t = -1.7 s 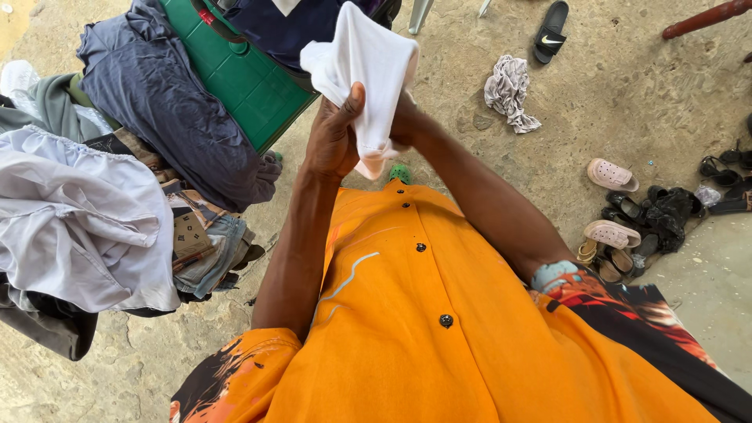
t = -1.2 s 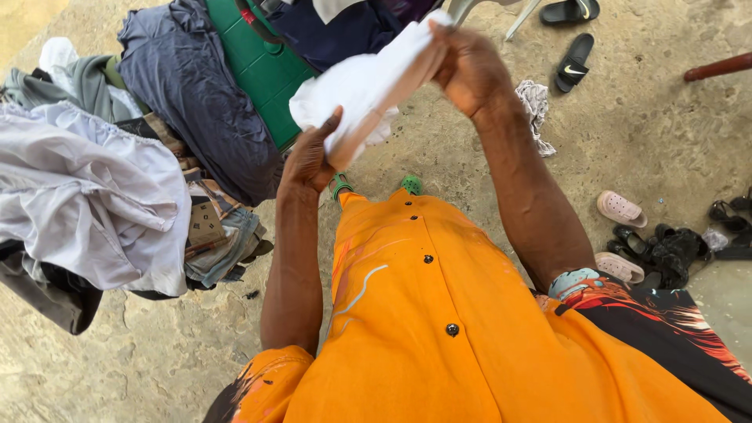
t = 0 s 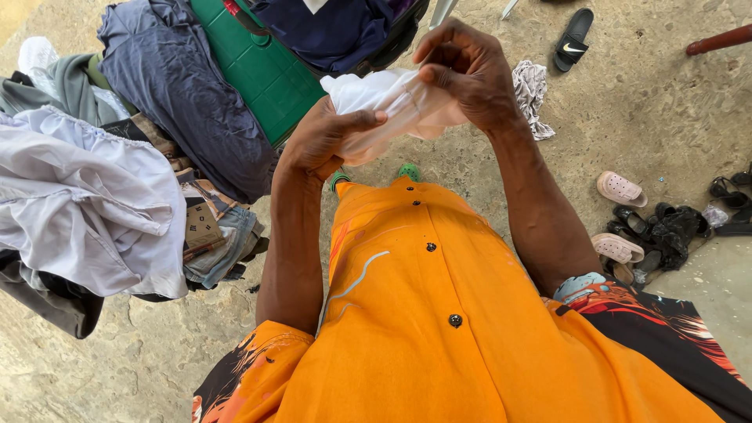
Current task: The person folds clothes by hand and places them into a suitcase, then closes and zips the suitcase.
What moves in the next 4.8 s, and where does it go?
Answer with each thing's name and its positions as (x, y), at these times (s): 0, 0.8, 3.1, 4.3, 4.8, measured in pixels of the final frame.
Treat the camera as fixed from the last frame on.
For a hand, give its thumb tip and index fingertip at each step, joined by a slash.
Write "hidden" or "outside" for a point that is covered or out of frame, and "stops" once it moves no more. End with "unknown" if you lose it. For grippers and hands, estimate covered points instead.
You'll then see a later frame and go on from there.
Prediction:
small white garment: (388, 108) (424, 71) (491, 58) (372, 34) (436, 63)
left hand: (380, 118)/(378, 100) (365, 130)/(364, 109) (293, 25)/(298, 32) (420, 56)/(424, 33) (400, 52)/(395, 28)
right hand: (420, 77)/(420, 62) outside/(516, 8) (708, 22)/(722, 12) (415, 27)/(421, 11) (468, 17)/(467, 11)

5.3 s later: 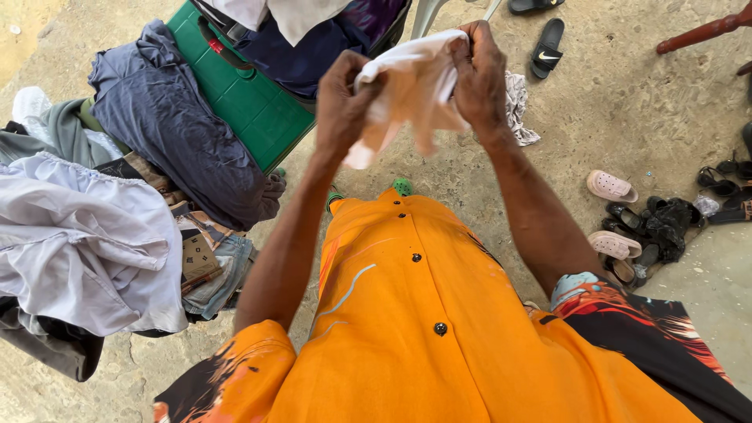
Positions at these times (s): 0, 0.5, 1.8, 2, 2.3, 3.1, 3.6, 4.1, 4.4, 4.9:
small white garment: (409, 85) (399, 94) (401, 72) (434, 72) (411, 73) (322, 17) (328, 21) (342, 31) (339, 27) (349, 10)
dark green suitcase: (303, 35) (303, 35) (303, 35) (303, 35) (303, 35) (303, 35) (303, 35) (303, 35) (303, 35) outside
left hand: (386, 73)/(376, 71) (390, 111)/(372, 55) (407, 80)/(380, 69) (441, 82)/(404, 54) (394, 68)/(386, 39) (332, 33)/(294, 29) (342, 40)/(312, 35) (346, 46)/(309, 27) (342, 44)/(311, 30) outside
right hand: (449, 37)/(450, 43) (419, 68)/(411, 58) (457, 86)/(466, 66) (461, 65)/(457, 56) (435, 55)/(422, 47) (342, 5)/outside (360, 40)/(350, 20) (372, 46)/(364, 47) (363, 46)/(361, 49) outside

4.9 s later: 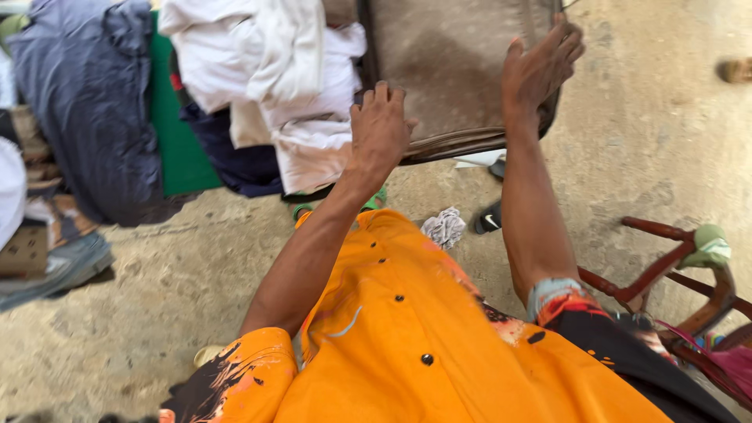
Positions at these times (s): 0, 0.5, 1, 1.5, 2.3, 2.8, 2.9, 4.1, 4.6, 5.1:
dark green suitcase: (364, 82) (366, 85) (393, 97) (345, 62) (355, 88) (384, 63) (376, 59) (368, 74) (365, 62) (361, 65)
left hand: (414, 125)/(398, 96) (458, 93)/(465, 40) (385, 73)/(389, 9) (377, 92)/(383, 48) (393, 103)/(399, 71) (405, 43)/(406, 38) (388, 23)/(390, 23) outside outside outside
right hand: (513, 40)/(549, 26) (526, 39)/(552, 45) (536, 67)/(552, 71) (292, 94)/(297, 87) (304, 141)/(324, 125) (323, 107)/(352, 97) (323, 85)/(360, 75) outside outside outside

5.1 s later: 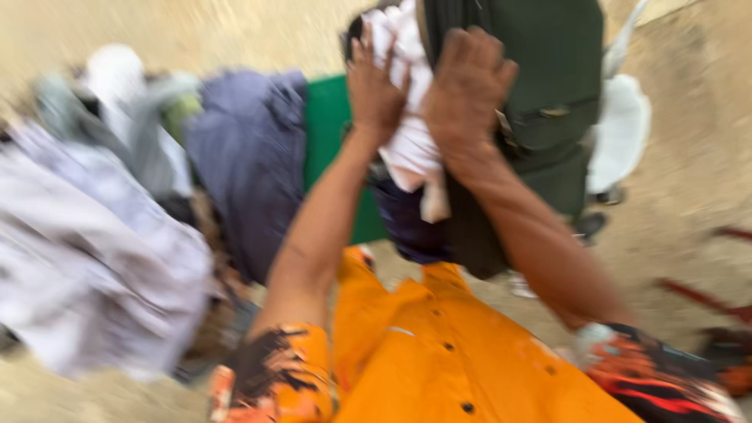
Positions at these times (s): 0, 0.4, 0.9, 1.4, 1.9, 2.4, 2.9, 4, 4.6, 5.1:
dark green suitcase: (482, 135) (428, 131) (411, 109) (410, 101) (414, 124) (427, 155) (461, 152) (454, 160) (465, 141) (454, 136)
left hand: (412, 64)/(400, 27) (385, 81)/(380, 44) (368, 90)/(369, 64) (310, 64)/(322, 56) (342, 39)/(325, 63) (360, 56)/(324, 64) (387, 43)/(355, 59) (422, 23)/(409, 15) (443, 12)/outside outside
right hand: (447, 76)/(469, 35) (440, 76)/(455, 63) (341, 107)/(349, 102) (332, 101)/(341, 91) (319, 118)/(334, 111) (319, 123)/(336, 105) unknown

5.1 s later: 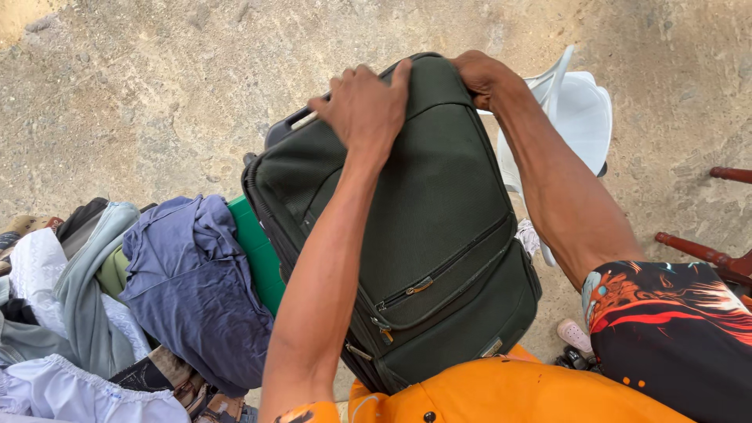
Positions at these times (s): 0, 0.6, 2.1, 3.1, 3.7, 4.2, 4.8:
dark green suitcase: (399, 223) (396, 220) (434, 199) (429, 194) (428, 195) (453, 198) (439, 283)
left hand: (400, 64)/(366, 84) (388, 62)/(371, 78) (350, 79)/(318, 69) (322, 149)/(295, 170) (329, 148)/(293, 164) (342, 155)/(314, 165) (355, 289)/(349, 280)
right hand: (437, 57)/(434, 79) (440, 50)/(437, 67) (334, 69)/(348, 83) (327, 83)/(341, 91) (291, 119)/(309, 120) (324, 125)/(325, 125) (383, 257)/(384, 245)

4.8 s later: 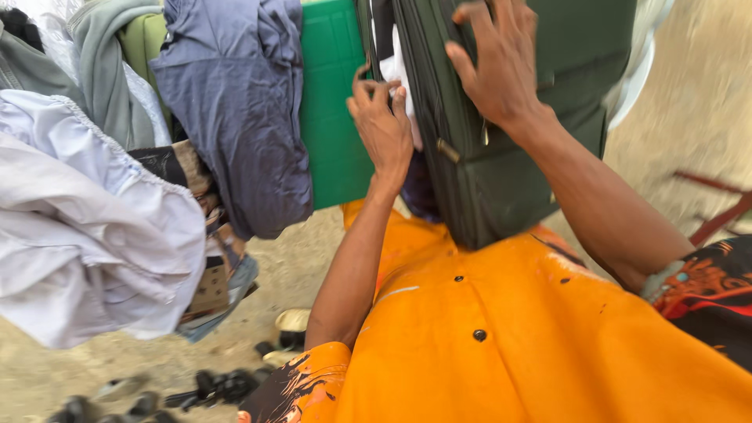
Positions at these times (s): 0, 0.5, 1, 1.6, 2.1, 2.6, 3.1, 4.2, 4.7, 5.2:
dark green suitcase: (499, 100) (485, 181) (507, 168) (511, 181) (533, 194) (510, 186) (520, 194) (494, 209) (494, 200) (490, 198)
left hand: (403, 91)/(397, 84) (403, 194)/(395, 176) (437, 202)/(410, 201) (454, 202)/(422, 203) (479, 221)/(440, 218) (471, 209)/(438, 211) (490, 219)/(514, 221) (487, 210)/(497, 215) (497, 211)/(497, 207) (492, 210)/(494, 205)
right hand: (458, 48)/(467, 31) (425, 197)/(436, 146) (422, 170)/(434, 140) (500, 274)/(523, 251) (485, 253)/(494, 234) (514, 257)/(512, 234) (515, 253)/(552, 223) (557, 233)/(550, 212) unknown

